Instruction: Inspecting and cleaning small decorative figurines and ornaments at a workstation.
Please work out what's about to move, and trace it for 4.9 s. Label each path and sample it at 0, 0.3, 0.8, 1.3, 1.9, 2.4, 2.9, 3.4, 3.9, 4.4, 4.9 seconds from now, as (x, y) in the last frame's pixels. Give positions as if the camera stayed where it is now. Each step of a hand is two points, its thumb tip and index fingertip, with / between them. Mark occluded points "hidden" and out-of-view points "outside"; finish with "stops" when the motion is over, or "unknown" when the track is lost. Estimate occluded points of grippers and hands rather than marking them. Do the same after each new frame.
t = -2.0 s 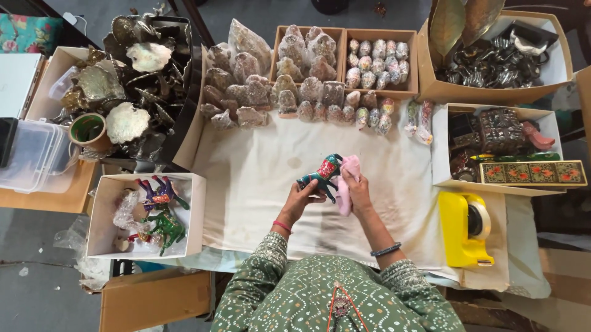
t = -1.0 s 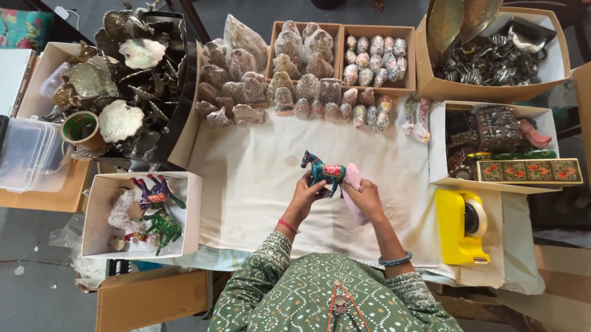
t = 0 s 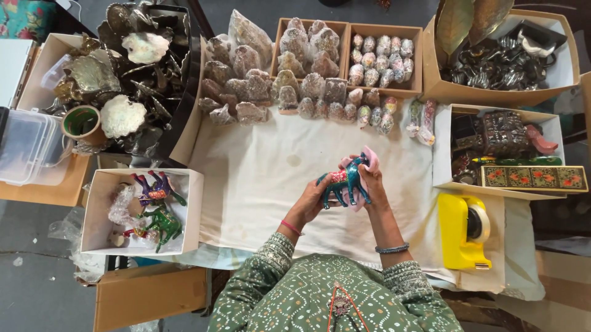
teal painted horse figurine: (342, 179) (339, 178) (342, 169) (341, 175) (339, 177) (337, 181) (329, 177) (325, 169) (328, 173) (335, 187) (331, 178)
pink cleaning cloth: (368, 162) (371, 176) (335, 173) (365, 177) (362, 180) (343, 175) (343, 171) (330, 172) (377, 185) (350, 184) (373, 182)
left hand: (330, 175)/(340, 176) (333, 177)/(336, 174) (335, 180)/(337, 170) (323, 174)/(334, 171) (326, 175)/(335, 171) (343, 188)/(337, 171) (327, 176)/(329, 170) (322, 174)/(323, 170) (310, 169)/(321, 170) (322, 174)/(331, 180) (318, 174)/(330, 174)
right hand: (360, 165)/(355, 155) (363, 167)/(366, 171) (335, 183)/(337, 167) (364, 174)/(360, 169) (361, 176)/(357, 167) (348, 186)/(347, 170) (346, 185)/(342, 170) (331, 188)/(333, 171) (383, 184)/(385, 177) (352, 187)/(353, 175) (379, 183)/(378, 171)

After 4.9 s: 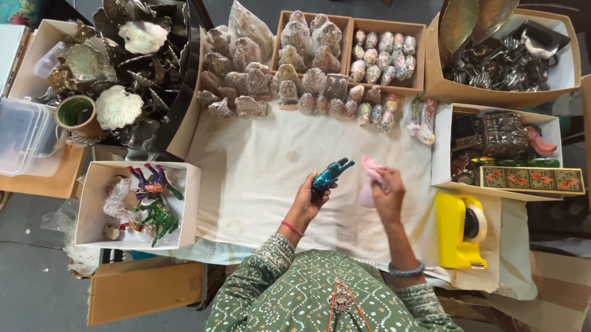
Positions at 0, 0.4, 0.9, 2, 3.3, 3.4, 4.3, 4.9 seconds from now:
pink cleaning cloth: (370, 180) (341, 184) (341, 187) (352, 185) (350, 160) (337, 156) (335, 153) (338, 160)
left hand: (315, 171)/(328, 171) (320, 171)/(333, 178) (322, 169)/(325, 162) (324, 173)/(328, 172) stops
right hand: (377, 181)/(376, 170) (339, 191)/(337, 177) (344, 194)/(342, 170) (340, 194)/(346, 181) (346, 171)/(355, 158) (332, 167)/(341, 153) (330, 157)/(337, 148) (330, 174)/(340, 157)

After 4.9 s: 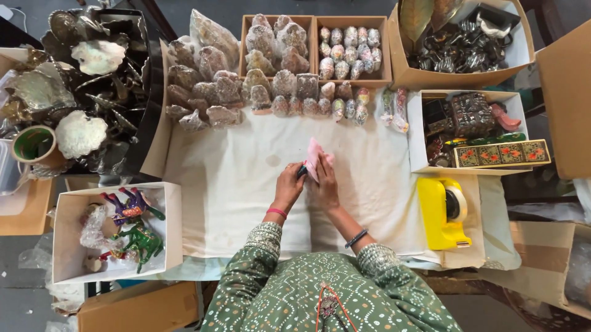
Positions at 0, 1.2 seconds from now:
pink cleaning cloth: (314, 159) (325, 168)
right hand: (309, 173)/(316, 155) (320, 172)/(325, 167)

